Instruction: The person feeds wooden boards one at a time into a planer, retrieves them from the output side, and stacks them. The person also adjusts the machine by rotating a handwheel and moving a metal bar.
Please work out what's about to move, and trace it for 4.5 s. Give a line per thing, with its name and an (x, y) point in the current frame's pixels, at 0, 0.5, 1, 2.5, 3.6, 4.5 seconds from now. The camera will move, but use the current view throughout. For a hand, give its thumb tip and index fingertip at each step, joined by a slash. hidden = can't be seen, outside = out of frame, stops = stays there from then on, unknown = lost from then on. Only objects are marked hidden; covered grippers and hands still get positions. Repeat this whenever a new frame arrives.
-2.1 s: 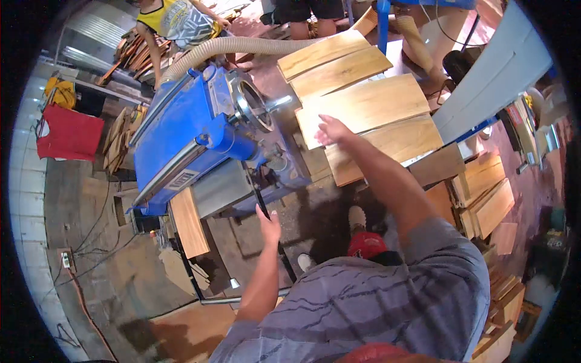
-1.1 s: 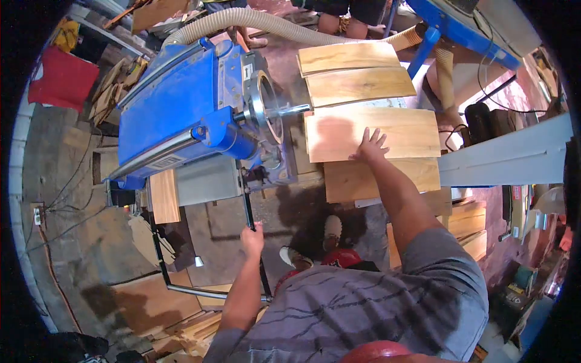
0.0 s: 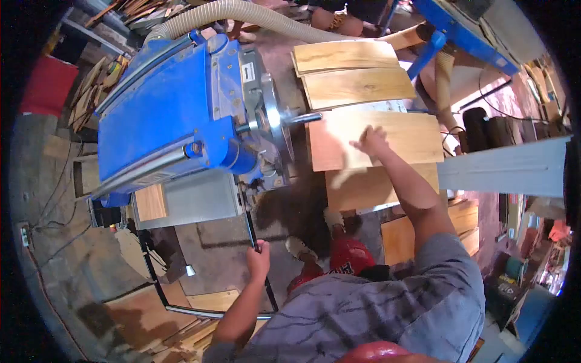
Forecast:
wooden board with dark grain marks: (359, 87) (359, 87) (361, 78) (415, 72) (407, 74) (413, 81)
right hand: (354, 150)/(371, 125) (317, 111)/(306, 102) (323, 102)/(313, 92) (426, 94)/(441, 77) (418, 93)/(431, 76) (445, 100)/(439, 85)

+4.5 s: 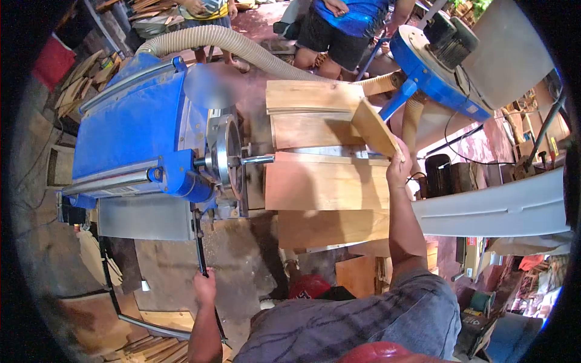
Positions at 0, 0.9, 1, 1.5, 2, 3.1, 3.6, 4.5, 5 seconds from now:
wooden board with dark grain marks: (375, 129) (315, 132) (313, 129) (325, 129) stops
pale pinkish wooden board: (330, 186) (330, 186) (330, 186) (330, 186) (330, 184) (318, 207) (290, 235) (128, 273) (128, 242)
left hand: (211, 269)/(209, 271) (209, 268)/(207, 271) (211, 269)/(207, 273) (210, 269)/(208, 271) (213, 272)/(202, 261) (254, 220)/(252, 225) (230, 276)/(231, 270) (136, 323)/(142, 315) (131, 285)/(139, 279)
right hand: (397, 150)/(394, 136) (276, 149)/(281, 130) (266, 146)/(270, 127) (280, 149)/(289, 133) (366, 185)/(379, 179) (379, 193)/(388, 195) (366, 198)/(366, 198) (185, 309)/(186, 298) (190, 304)/(194, 298)

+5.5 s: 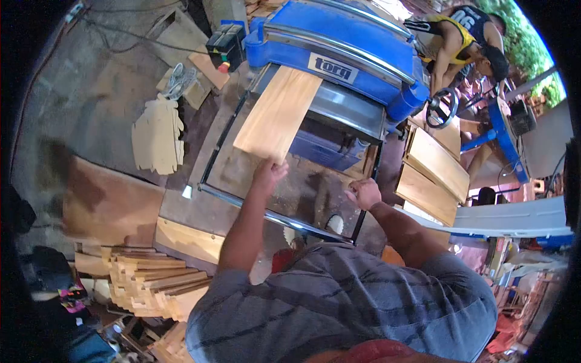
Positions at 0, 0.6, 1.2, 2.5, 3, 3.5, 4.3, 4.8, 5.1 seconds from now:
pale pinkish wooden board: (281, 111) (286, 92) (286, 92) (286, 92) (286, 92) (286, 92) hidden hidden hidden
pale yellow wooden board: (438, 163) (438, 163) (438, 163) (438, 163) (438, 163) (440, 168) (440, 172) (421, 200) (354, 170)
left hand: (266, 155)/(272, 155) (310, 256)/(308, 256) (317, 252)/(315, 252) (355, 271)/(351, 271) (364, 269)/(359, 269) (353, 266)/(348, 266) (417, 145)/(409, 144) (394, 177)/(383, 184) (259, 206)/(266, 202)
right hand: (347, 194)/(354, 190) (348, 193)/(353, 189) (346, 194)/(352, 191) (429, 197)/(427, 198) (440, 175)/(432, 178) (442, 177)/(438, 179) (457, 203)/(454, 210) (452, 228)/(450, 224) (431, 165)/(425, 160)

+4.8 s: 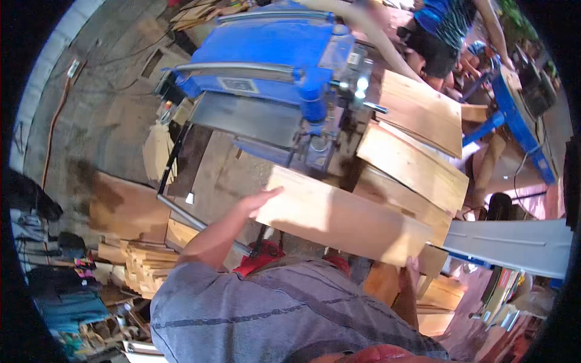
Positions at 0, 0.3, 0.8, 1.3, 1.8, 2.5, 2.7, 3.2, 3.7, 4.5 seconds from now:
pale yellow wooden board: (340, 216) (224, 184) (178, 169) (192, 147) (199, 136) (207, 126) (208, 125) (211, 111) stops
left hand: (283, 189)/(285, 196) (174, 212)/(186, 209) (165, 207)/(175, 205) (175, 181)/(187, 180) (183, 166)/(196, 159) (192, 151)/(201, 151) (199, 153)/(209, 154) (224, 206)/(223, 210) (258, 197)/(263, 191) (289, 182)/(285, 176)
right hand: (411, 255)/(413, 249) (310, 173)/(307, 167) (250, 209)/(260, 201) (247, 208)/(258, 208) (249, 207)/(259, 207) (248, 207)/(258, 207) (248, 207)/(258, 207) (247, 206)/(259, 209) (252, 193)/(257, 194) (397, 168)/(389, 172)

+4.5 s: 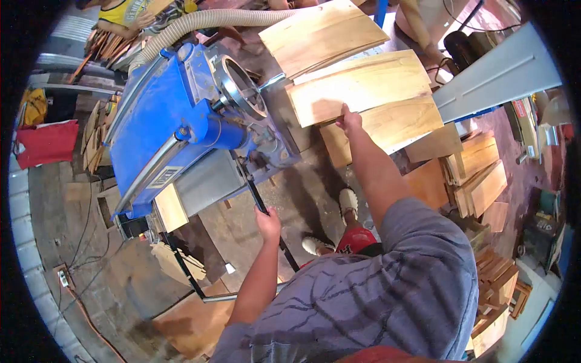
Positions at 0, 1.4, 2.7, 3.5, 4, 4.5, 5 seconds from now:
pale yellow wooden board: (360, 89) (206, 273) (187, 248) (187, 227) (184, 223) (180, 222) (182, 207)
left hand: (271, 208)/(265, 206) (215, 298)/(218, 296) (202, 281)/(207, 273) (200, 263)/(208, 255) (197, 257)/(202, 249) (188, 252)/(198, 247) (188, 237)/(198, 231)
right hand: (344, 103)/(341, 113) (221, 288)/(221, 282) (216, 265)/(219, 262) (274, 225)/(263, 211) (271, 225)/(262, 213) (267, 228)/(260, 216) (275, 223)/(266, 209)

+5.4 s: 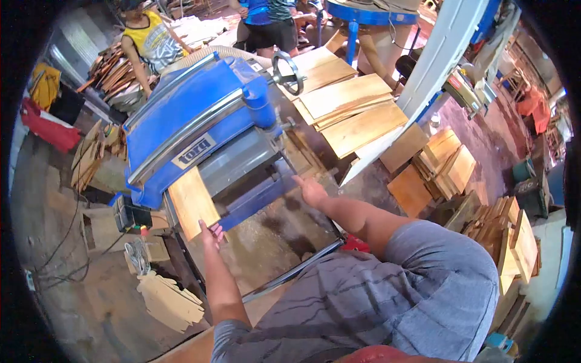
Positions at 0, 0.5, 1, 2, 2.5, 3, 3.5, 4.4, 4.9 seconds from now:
pale yellow wooden board: (192, 201) (181, 198) (181, 198) (181, 198) (181, 198) hidden hidden hidden hidden
wooden board with a rough darker edge: (346, 95) (346, 95) (346, 95) (348, 94) (350, 101) (362, 108) (336, 128) (173, 245) (228, 242)
left hand: (198, 220)/(213, 222) (263, 181)/(267, 187) (288, 160)/(286, 163) (287, 165)/(286, 167) (288, 161)/(289, 165) (288, 162)/(286, 167) (287, 176)/(295, 174) (192, 244)/(201, 245) (233, 243)/(250, 238)
right hand: (307, 187)/(299, 177) (312, 197)/(299, 186) (350, 158)/(345, 149) (320, 124)/(318, 123) (343, 113)/(338, 120) (360, 126)/(357, 127) (349, 213)/(345, 207) (283, 294)/(256, 295) (284, 291)/(252, 290)

